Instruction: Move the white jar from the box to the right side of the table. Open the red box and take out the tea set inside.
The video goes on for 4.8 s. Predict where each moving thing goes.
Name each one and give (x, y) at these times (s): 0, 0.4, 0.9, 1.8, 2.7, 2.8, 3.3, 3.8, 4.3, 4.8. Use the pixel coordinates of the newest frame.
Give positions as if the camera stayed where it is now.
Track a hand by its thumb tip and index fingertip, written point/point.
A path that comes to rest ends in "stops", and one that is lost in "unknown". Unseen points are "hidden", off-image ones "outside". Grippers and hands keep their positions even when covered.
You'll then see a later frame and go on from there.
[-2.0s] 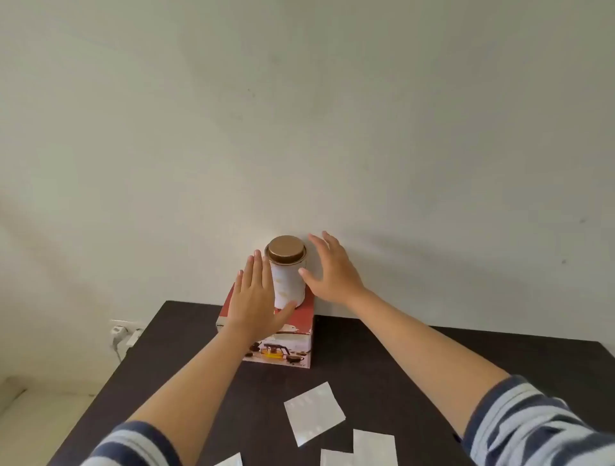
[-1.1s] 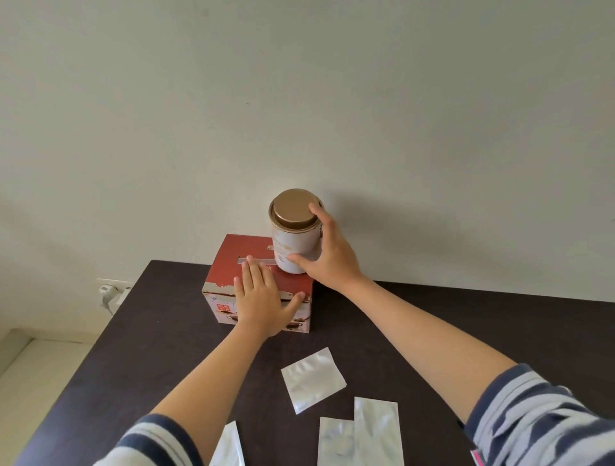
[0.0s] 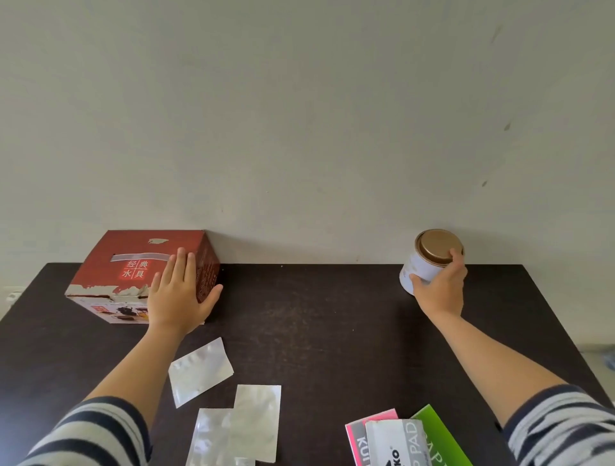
white jar with gold lid: (430, 261) (436, 262) (442, 262) stops
red cardboard box: (142, 276) (142, 276) (142, 276) (142, 276) (138, 284) (138, 284) (135, 284) (137, 283) (96, 317) (63, 332)
left hand: (220, 286)/(191, 260) (221, 287)/(190, 260) (221, 287)/(191, 258) (125, 283)/(106, 254) (106, 302)/(98, 267) (108, 300)/(98, 268) (114, 298)/(99, 267) (115, 306)/(84, 277) (66, 348)/(27, 308) (2, 309)/outside
right hand: (411, 277)/(451, 249) (420, 280)/(460, 246) (431, 282)/(471, 246) (186, 288)/(210, 259) (126, 324)/(141, 299) (131, 329)/(141, 299) (138, 324)/(145, 292) (146, 309)/(175, 276) (107, 357)/(138, 309) (86, 311)/(119, 259)

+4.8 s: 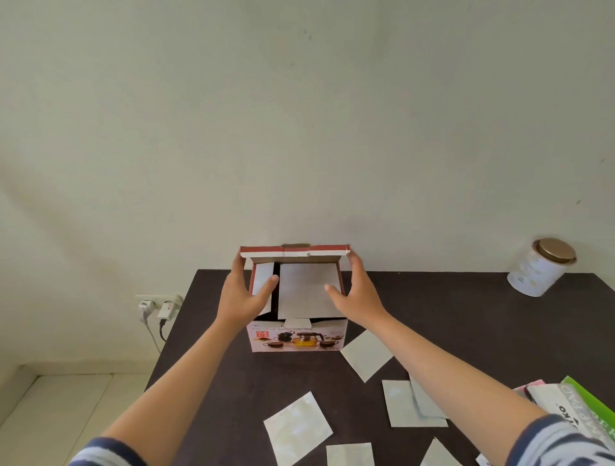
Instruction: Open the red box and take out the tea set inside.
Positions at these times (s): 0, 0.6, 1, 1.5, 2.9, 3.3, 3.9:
left hand: (279, 277)/(250, 245) (277, 266)/(263, 243) (265, 268)/(262, 245) (266, 267)/(262, 246) (270, 266)/(260, 241) (252, 285)/(254, 271) (290, 287)/(257, 273)
right hand: (323, 283)/(342, 246) (311, 271)/(326, 247) (278, 296)/(273, 292) (307, 259)/(308, 256) (336, 297)/(339, 275) (332, 298)/(339, 274) (307, 297)/(324, 259)

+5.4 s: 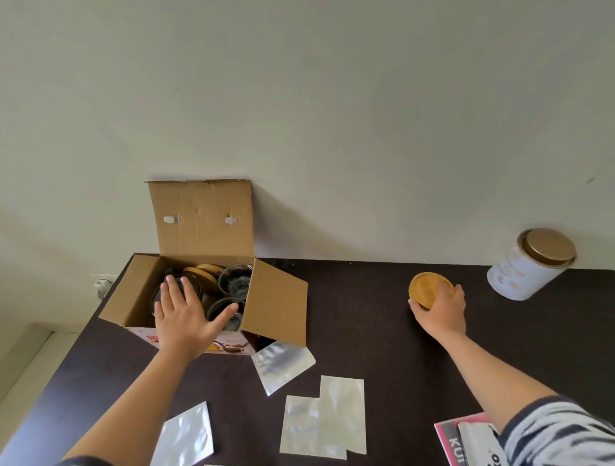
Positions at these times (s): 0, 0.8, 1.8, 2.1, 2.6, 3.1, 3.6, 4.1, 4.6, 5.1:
stack of round bamboo coasters: (430, 291) (401, 275) stops
glass cup with black handle: (236, 281) (236, 281) (228, 277) (239, 253) (427, 319) (464, 292) (462, 271) (459, 266) (465, 271) (465, 271)
left hand: (234, 303)/(184, 279) (235, 303)/(185, 279) (239, 321)/(182, 276) (238, 320)/(181, 277) (240, 321)/(186, 278) (244, 320)/(187, 278) (244, 319)/(187, 278) (243, 319)/(187, 278) (245, 319)/(186, 276) (238, 324)/(182, 276)
right hand: (410, 299)/(439, 282) (371, 284)/(402, 265) (207, 283)/(237, 263) (222, 258)/(251, 229) (414, 329)/(431, 307) (459, 308)/(469, 271) (462, 286)/(461, 251) (457, 283)/(455, 248) (288, 295)/(287, 274) (232, 307)/(235, 301)

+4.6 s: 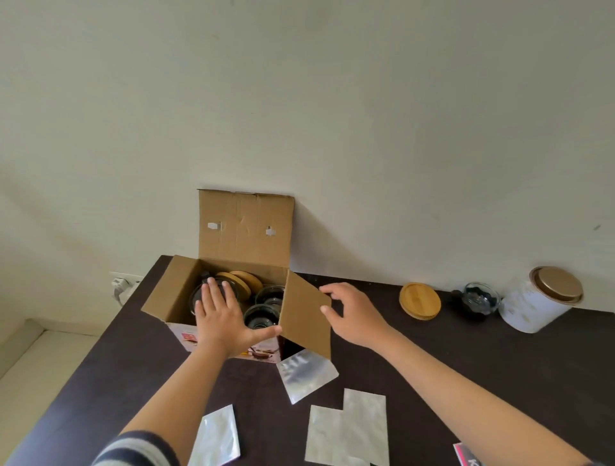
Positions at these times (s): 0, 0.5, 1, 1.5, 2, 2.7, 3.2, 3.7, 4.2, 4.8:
glass cup with black handle: (261, 318) (259, 319) (264, 282) (397, 319) (484, 343) (482, 329) stops
left hand: (281, 323)/(223, 279) (275, 328)/(219, 279) (274, 326)/(217, 280) (278, 325)/(220, 281) (293, 319)/(224, 283) (291, 319)/(226, 284) (293, 319)/(226, 283) (260, 319)/(228, 281) (226, 323)/(222, 280) (226, 323)/(222, 282)
right hand: (322, 305)/(320, 286) (263, 313)/(265, 308) (275, 266)/(264, 263) (411, 303)/(389, 298) (506, 335)/(490, 324) (506, 329)/(499, 330) (442, 308)/(443, 297) (264, 277)/(271, 268) (250, 304)/(267, 285) (243, 302)/(262, 275)

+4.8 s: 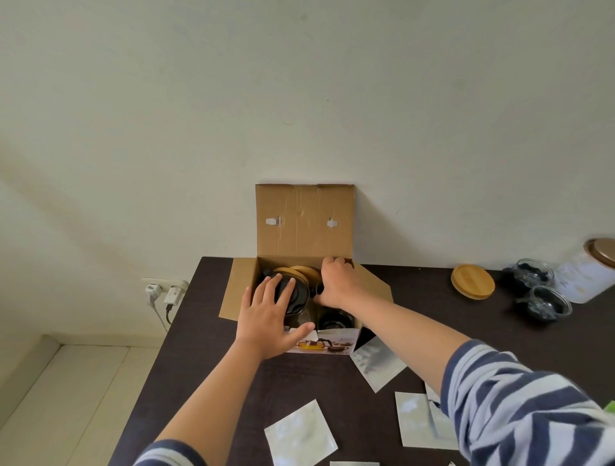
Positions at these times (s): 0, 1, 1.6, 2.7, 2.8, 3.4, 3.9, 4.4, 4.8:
glass cup with black handle: (331, 292) (476, 305) (567, 339) stops
glass cup with black handle: (334, 321) (334, 321) (334, 321) (334, 321) (334, 321) (331, 320) (330, 284) (432, 306) (573, 332)
left hand: (312, 319)/(293, 278) (401, 327)/(372, 286) (382, 355)/(356, 316) (338, 313)/(302, 283) (315, 310)/(279, 277) (292, 313)/(278, 280) (292, 312)/(277, 280) (343, 317)/(321, 287) (373, 324)/(355, 292)
right hand: (312, 297)/(327, 268) (465, 314)/(483, 300) (560, 348)/(577, 336) (398, 305)/(400, 293) (362, 302)/(364, 288) (327, 326)/(328, 317) (315, 302)/(322, 270) (423, 317)/(435, 294) (569, 346)/(570, 327)

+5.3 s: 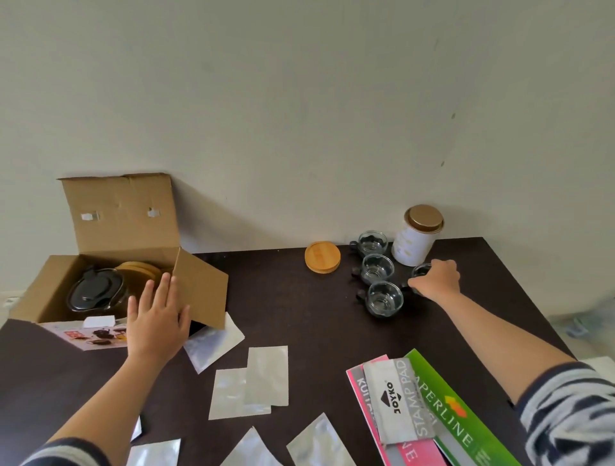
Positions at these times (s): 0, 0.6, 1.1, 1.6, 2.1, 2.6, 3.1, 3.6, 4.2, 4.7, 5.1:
stack of round bamboo coasters: (139, 273) (139, 273) (139, 273) (139, 273) (135, 269) (121, 263) (243, 276) (304, 285) (295, 285) (260, 290) (260, 290)
left hand: (188, 307)/(172, 281) (190, 306)/(172, 281) (192, 303)/(177, 275) (100, 300)/(85, 272) (84, 300)/(82, 274) (86, 299)/(83, 277) (81, 300)/(80, 276) (88, 299)/(84, 281) (91, 298)/(87, 282) (92, 311)/(55, 271) (95, 318)/(55, 272)
right hand: (407, 282)/(431, 268) (398, 277)/(419, 270) (344, 281)/(359, 262) (151, 275)/(168, 259) (107, 260)/(158, 270) (107, 249)/(156, 261) (230, 267)/(265, 278) (286, 293)/(328, 293) (275, 293)/(320, 284) (79, 282)/(111, 252) (67, 311)/(101, 279)

